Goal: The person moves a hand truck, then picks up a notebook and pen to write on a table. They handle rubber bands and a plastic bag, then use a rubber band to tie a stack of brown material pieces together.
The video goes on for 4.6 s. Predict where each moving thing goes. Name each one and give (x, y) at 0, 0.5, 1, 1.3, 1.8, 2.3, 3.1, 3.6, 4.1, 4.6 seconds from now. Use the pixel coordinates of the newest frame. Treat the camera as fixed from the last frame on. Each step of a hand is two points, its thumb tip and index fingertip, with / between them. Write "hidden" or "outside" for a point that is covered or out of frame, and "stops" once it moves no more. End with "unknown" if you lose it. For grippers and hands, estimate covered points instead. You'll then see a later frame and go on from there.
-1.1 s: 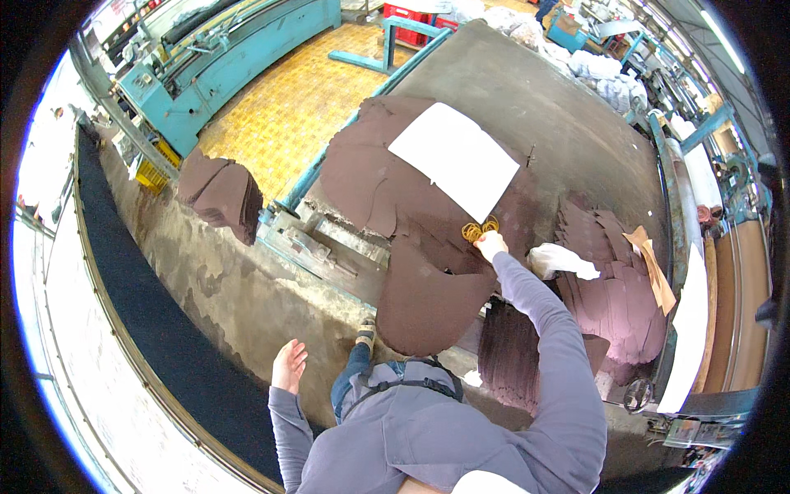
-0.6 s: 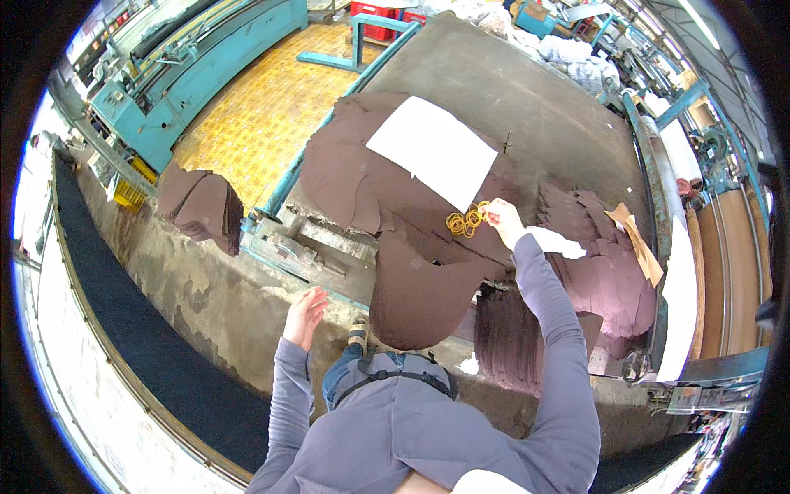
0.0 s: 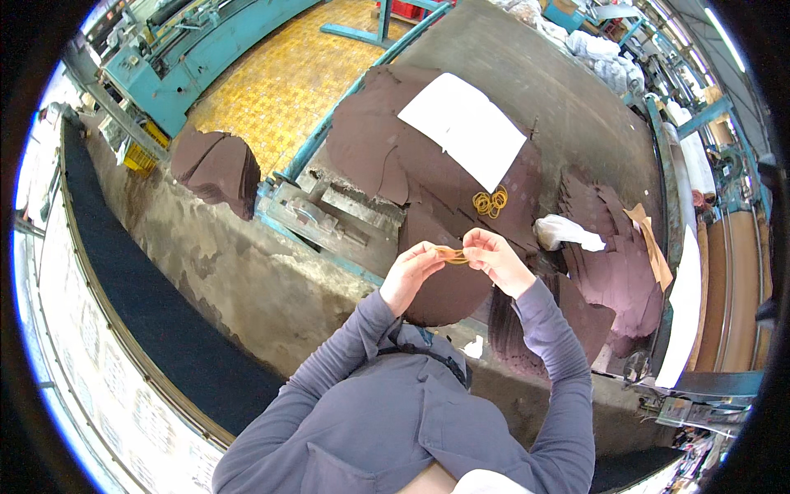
yellow rubber band: (456, 256) (437, 253) (470, 246) (423, 252) (426, 238) (437, 231) (449, 236) (446, 256) (448, 243) (436, 267)
stack of brown fabric pieces: (442, 282) (442, 282) (442, 282) (442, 282) (442, 282) (443, 273) (449, 276) (465, 274) (456, 269) (456, 276)
left hand: (436, 253)/(440, 254) (421, 258)/(426, 261) (434, 300)/(442, 278) (396, 284)/(357, 253) (399, 255)/(363, 253) (414, 251)/(408, 235) (424, 260)/(432, 231) (405, 293)/(413, 269) (394, 258)/(404, 256) (390, 303)/(401, 282)
right hand: (465, 254)/(464, 250) (460, 259)/(453, 254) (515, 181)/(491, 190) (450, 199)/(451, 209) (425, 201)/(423, 217) (431, 195)/(423, 219) (439, 203)/(439, 219) (464, 223)/(458, 236) (464, 216)/(458, 228) (469, 219)/(462, 230)

